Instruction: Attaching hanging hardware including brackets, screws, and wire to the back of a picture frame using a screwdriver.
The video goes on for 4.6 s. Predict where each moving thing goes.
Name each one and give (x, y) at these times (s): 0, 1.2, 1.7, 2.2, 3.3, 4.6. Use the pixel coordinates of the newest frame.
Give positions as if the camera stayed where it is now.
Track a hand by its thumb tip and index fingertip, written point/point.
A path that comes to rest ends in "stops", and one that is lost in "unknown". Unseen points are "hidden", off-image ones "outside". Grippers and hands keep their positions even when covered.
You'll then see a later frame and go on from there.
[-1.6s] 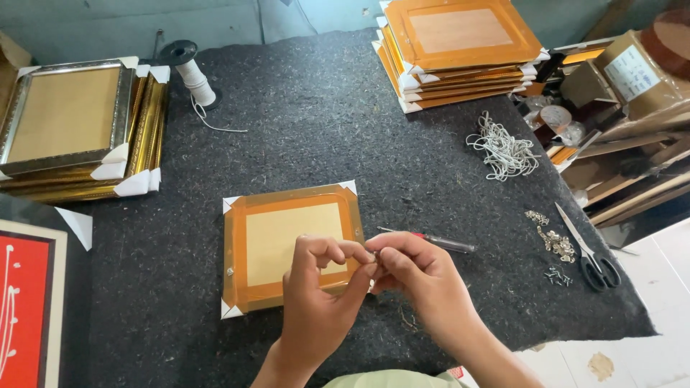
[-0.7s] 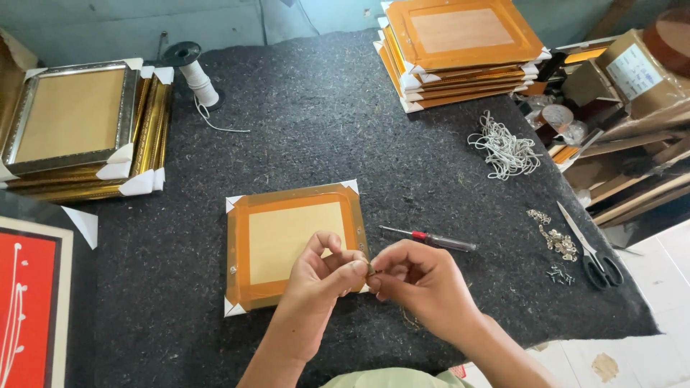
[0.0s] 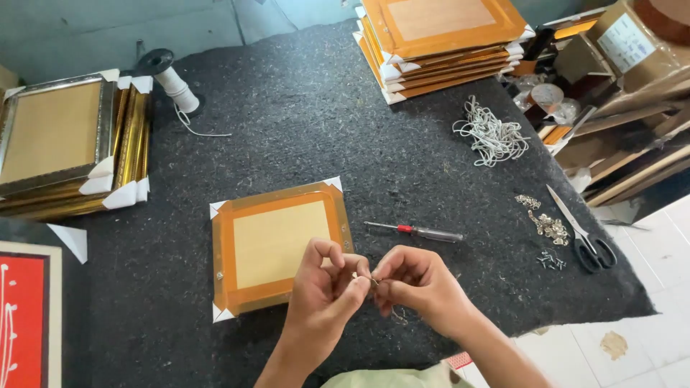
screwdriver with red and clear handle: (416, 231) (416, 231) (416, 231) (416, 231) (400, 228) (405, 212)
small metal hanger bracket: (370, 279) (451, 237) (506, 234) (572, 220) hidden hidden
left hand: (365, 277)/(344, 269) (444, 234)/(431, 231) (497, 227)/(482, 226) (511, 236)/(504, 237) (346, 267)/(324, 235) (193, 300)/(169, 276)
right hand: (378, 285)/(379, 281) (558, 193)/(548, 188) (540, 235)/(536, 215) (573, 223)/(576, 225) (413, 237)/(412, 219) (403, 225)/(405, 208)

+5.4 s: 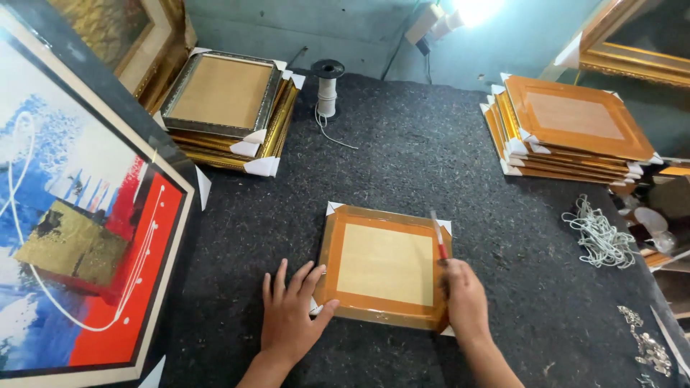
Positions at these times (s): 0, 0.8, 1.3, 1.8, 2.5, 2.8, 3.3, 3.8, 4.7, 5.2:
screwdriver with red and clear handle: (442, 252) (367, 279) (360, 267) (342, 253) (324, 246) (326, 243) (324, 256) (323, 257) (330, 257) (323, 263)
right hand: (454, 264)/(438, 272) (372, 280)/(375, 284) (362, 268)/(372, 260) (348, 242)/(347, 228) (314, 227)/(323, 230) (312, 227)/(352, 236) (318, 251)/(330, 251) (316, 245)/(338, 249) (329, 248)/(345, 241) (315, 254)/(329, 251)

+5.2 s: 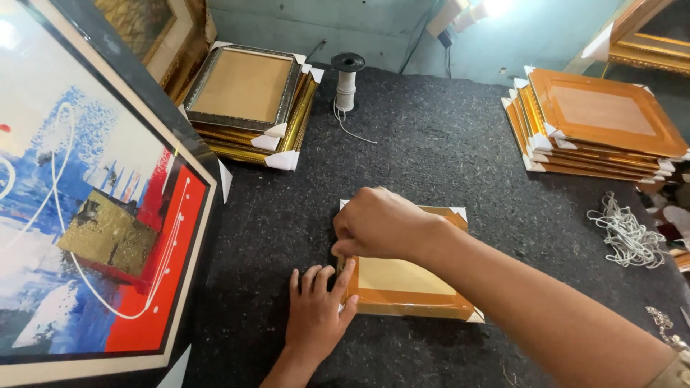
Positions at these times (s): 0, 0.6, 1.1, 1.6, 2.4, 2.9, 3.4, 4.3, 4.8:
screwdriver with red and clear handle: (347, 257) (345, 254) (351, 251) (347, 263) (346, 273) (349, 256) stops
left hand: (354, 297)/(352, 263) (352, 295)/(347, 268) (353, 293)/(336, 280) (344, 272)/(342, 266) (346, 274)/(337, 273) (345, 269)/(341, 264) (341, 270)/(341, 262) stops
right hand: (339, 247)/(352, 244) (343, 247)/(356, 239) (332, 226)/(370, 228) (354, 256)/(361, 263) (349, 249)/(347, 245) (331, 238)/(361, 227) (350, 249)/(360, 249) (361, 246)/(365, 262) (341, 236)/(351, 238)

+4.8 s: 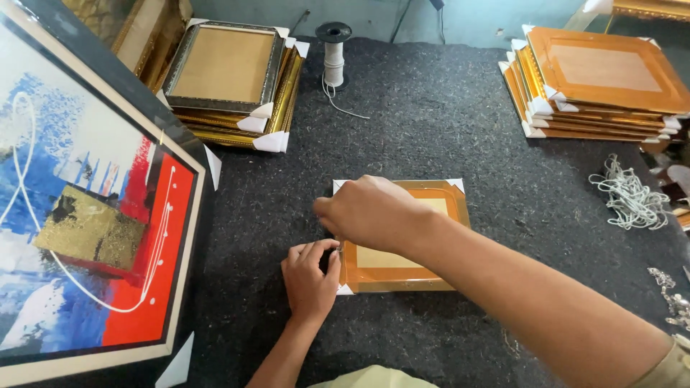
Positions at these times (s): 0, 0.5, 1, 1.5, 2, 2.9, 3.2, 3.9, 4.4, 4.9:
right hand: (334, 220)/(345, 221) (348, 228)/(346, 235) (328, 221)/(354, 215) (351, 228)/(346, 247) (339, 217)/(348, 219) (330, 215)/(347, 215) (339, 232)/(335, 221) (319, 220)/(345, 198) (347, 237)/(343, 229) (331, 238)/(338, 186)

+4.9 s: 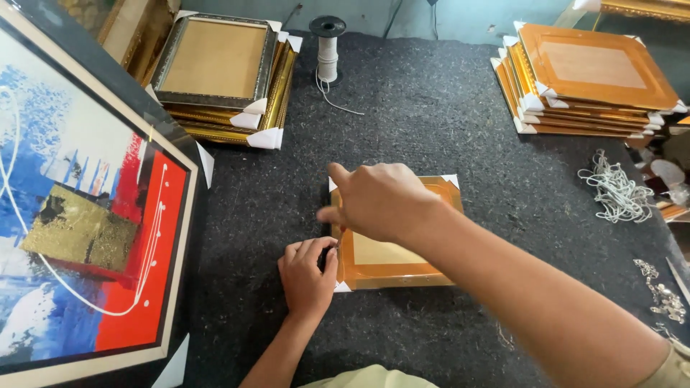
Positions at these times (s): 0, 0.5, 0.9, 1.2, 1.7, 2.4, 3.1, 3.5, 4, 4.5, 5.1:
screwdriver with red and clear handle: (342, 231) (342, 233) (343, 227) (340, 234) (347, 225) (348, 227) (360, 236) (384, 249) (502, 242) (507, 252) (507, 252)
small metal hanger bracket: (336, 245) (335, 245) (335, 244) (336, 244) (337, 244) (338, 243) (336, 246) (339, 246) (329, 236) (355, 253) (401, 292)
small dark screw: hidden hidden hidden hidden hidden hidden hidden hidden hidden (358, 254) (403, 292)
left hand: (334, 249)/(333, 246) (333, 250)/(332, 245) (336, 250)/(332, 242) (337, 251)/(335, 243) (339, 251)/(334, 244) (339, 250)/(335, 243) (337, 252)/(337, 245) (338, 252)/(337, 246) (328, 242)/(329, 236) (355, 257)/(349, 252) (401, 299)/(401, 299)
right hand: (331, 233)/(337, 180) (357, 225)/(345, 239) (335, 240)/(334, 171) (336, 220)/(333, 203) (361, 226)/(319, 186) (356, 231)/(335, 214) (379, 236)/(375, 232) (387, 251)/(391, 252) (486, 245)/(495, 223) (370, 253)/(355, 259) (405, 293)/(394, 290)

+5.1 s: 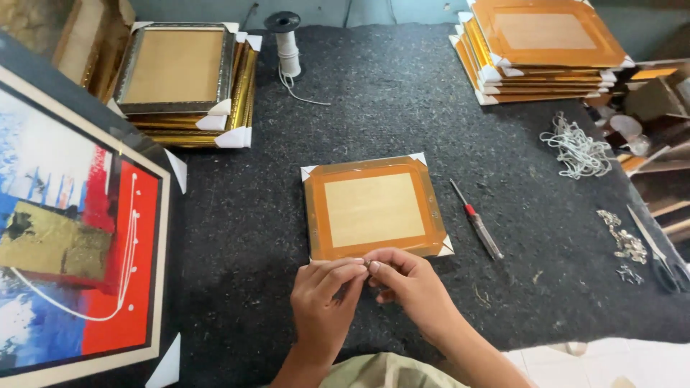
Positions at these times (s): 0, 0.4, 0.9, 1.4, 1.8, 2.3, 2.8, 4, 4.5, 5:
small metal hanger bracket: (367, 265) (419, 280) (531, 268) (625, 262) (678, 251) (644, 243) (619, 227) (609, 220) (623, 219) (615, 216)
small dark screw: (369, 265) (421, 280) (533, 268) (627, 262) (664, 268) hidden hidden hidden hidden hidden
left hand: (366, 271)/(364, 271) (417, 284)/(412, 284) (540, 271)/(536, 280) (625, 268)/(628, 260) (672, 252)/(668, 249) (638, 249)/(636, 241) (624, 233)/(623, 222) (621, 220)/(620, 209) (640, 217)/(636, 206) (631, 216)/(631, 208)
right hand: (372, 266)/(363, 265) (423, 281)/(417, 284) (523, 271)/(523, 277) (620, 271)/(625, 275) (671, 270)/(664, 267) outside/(689, 250) (615, 230)/(605, 224) (604, 213)/(603, 206) (610, 211)/(622, 201) (604, 209)/(630, 200)

